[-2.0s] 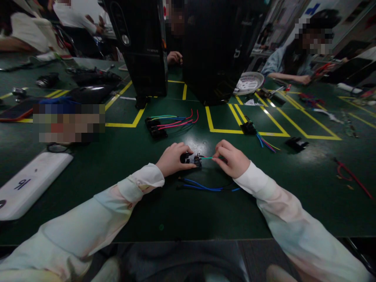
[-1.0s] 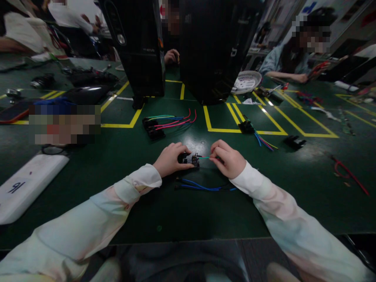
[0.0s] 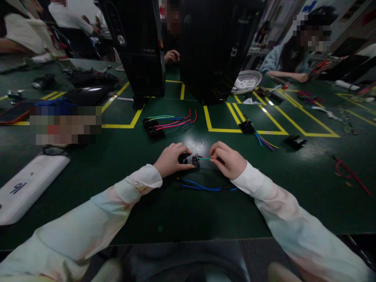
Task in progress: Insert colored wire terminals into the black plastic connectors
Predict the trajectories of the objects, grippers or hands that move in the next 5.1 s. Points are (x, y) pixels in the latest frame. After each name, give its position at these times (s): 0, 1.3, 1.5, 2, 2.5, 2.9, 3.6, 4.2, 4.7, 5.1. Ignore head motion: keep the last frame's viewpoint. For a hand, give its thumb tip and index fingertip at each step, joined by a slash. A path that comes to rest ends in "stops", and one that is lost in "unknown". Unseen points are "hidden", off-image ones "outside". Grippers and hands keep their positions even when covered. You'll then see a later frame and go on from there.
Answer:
green wire with terminal: (209, 159) (209, 162) (209, 157) (209, 162) (209, 157) (209, 158) (210, 160) (204, 173) (203, 183) (203, 183)
right hand: (213, 160)/(214, 163) (213, 162)/(216, 165) (213, 158)/(215, 160) (213, 163)/(217, 166) (213, 156)/(214, 159) (213, 158)/(215, 161) (212, 160)/(214, 163) (207, 174)/(208, 176) (205, 173)/(207, 174) (210, 162)/(210, 160)

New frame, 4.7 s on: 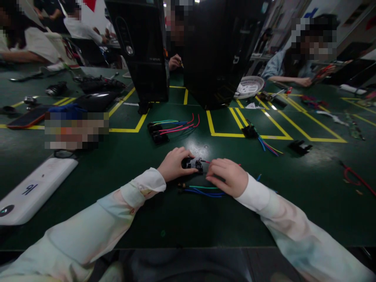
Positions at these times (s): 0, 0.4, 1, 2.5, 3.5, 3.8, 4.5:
right hand: (208, 178)/(210, 178) (213, 166)/(213, 164) (210, 164)/(209, 166) stops

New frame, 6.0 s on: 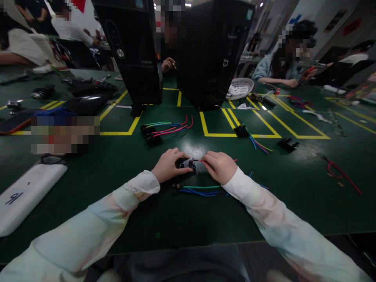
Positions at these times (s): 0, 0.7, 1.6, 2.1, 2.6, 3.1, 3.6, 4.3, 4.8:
black plastic connector: (186, 164) (186, 164) (186, 164) (177, 151) (180, 155) (180, 158) (178, 160) (220, 131) (222, 131)
green wire with terminal: (200, 187) (200, 187) (196, 188) (211, 161) (229, 137) (230, 135) (231, 134) hidden hidden
red wire with terminal: (204, 161) (206, 160) (195, 188) (212, 163) (230, 137) (231, 136) stops
bunch of blue and black wires: (205, 194) (205, 194) (204, 193) (225, 166) (242, 146) (244, 136) (244, 147) stops
left hand: (192, 171)/(189, 160) (192, 170)/(188, 160) (192, 170)/(189, 160) (182, 154)/(177, 147) (186, 159)/(181, 151) (187, 162)/(183, 154) (185, 162)/(184, 153) (180, 158)/(181, 151) (157, 142)/(153, 132)
right hand: (203, 162)/(203, 164) (203, 161)/(204, 162) (194, 202)/(195, 184) (215, 164)/(217, 164) (224, 134)/(225, 134) (230, 124)/(232, 122) (180, 168)/(179, 151) (218, 134)/(222, 126) (215, 135)/(221, 125)

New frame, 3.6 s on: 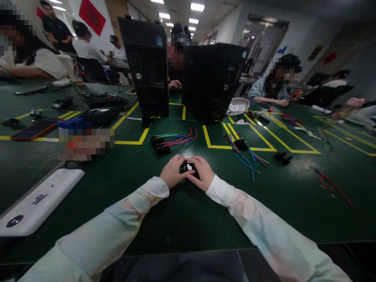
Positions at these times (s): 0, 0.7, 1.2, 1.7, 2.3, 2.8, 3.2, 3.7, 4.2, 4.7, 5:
black plastic connector: (187, 168) (222, 143) (224, 143) stops
black connector with red and blue wires: (165, 146) (165, 146) (163, 147) (163, 147) (180, 163) (186, 174) (188, 177) stops
left hand: (191, 171)/(190, 162) (186, 166)/(187, 161) (166, 151)/(163, 143) (163, 152)/(156, 141) (180, 169)/(179, 159) (184, 180)/(185, 170) (188, 182)/(187, 173) stops
right hand: (187, 176)/(186, 160) (220, 146)/(223, 139) (217, 147)/(223, 138) (199, 172)/(195, 162) (202, 176)/(197, 173) (209, 175)/(206, 171) (209, 175)/(207, 175) (207, 174)/(208, 175) (205, 178)/(204, 180) (204, 178)/(202, 180) (201, 178)/(201, 181)

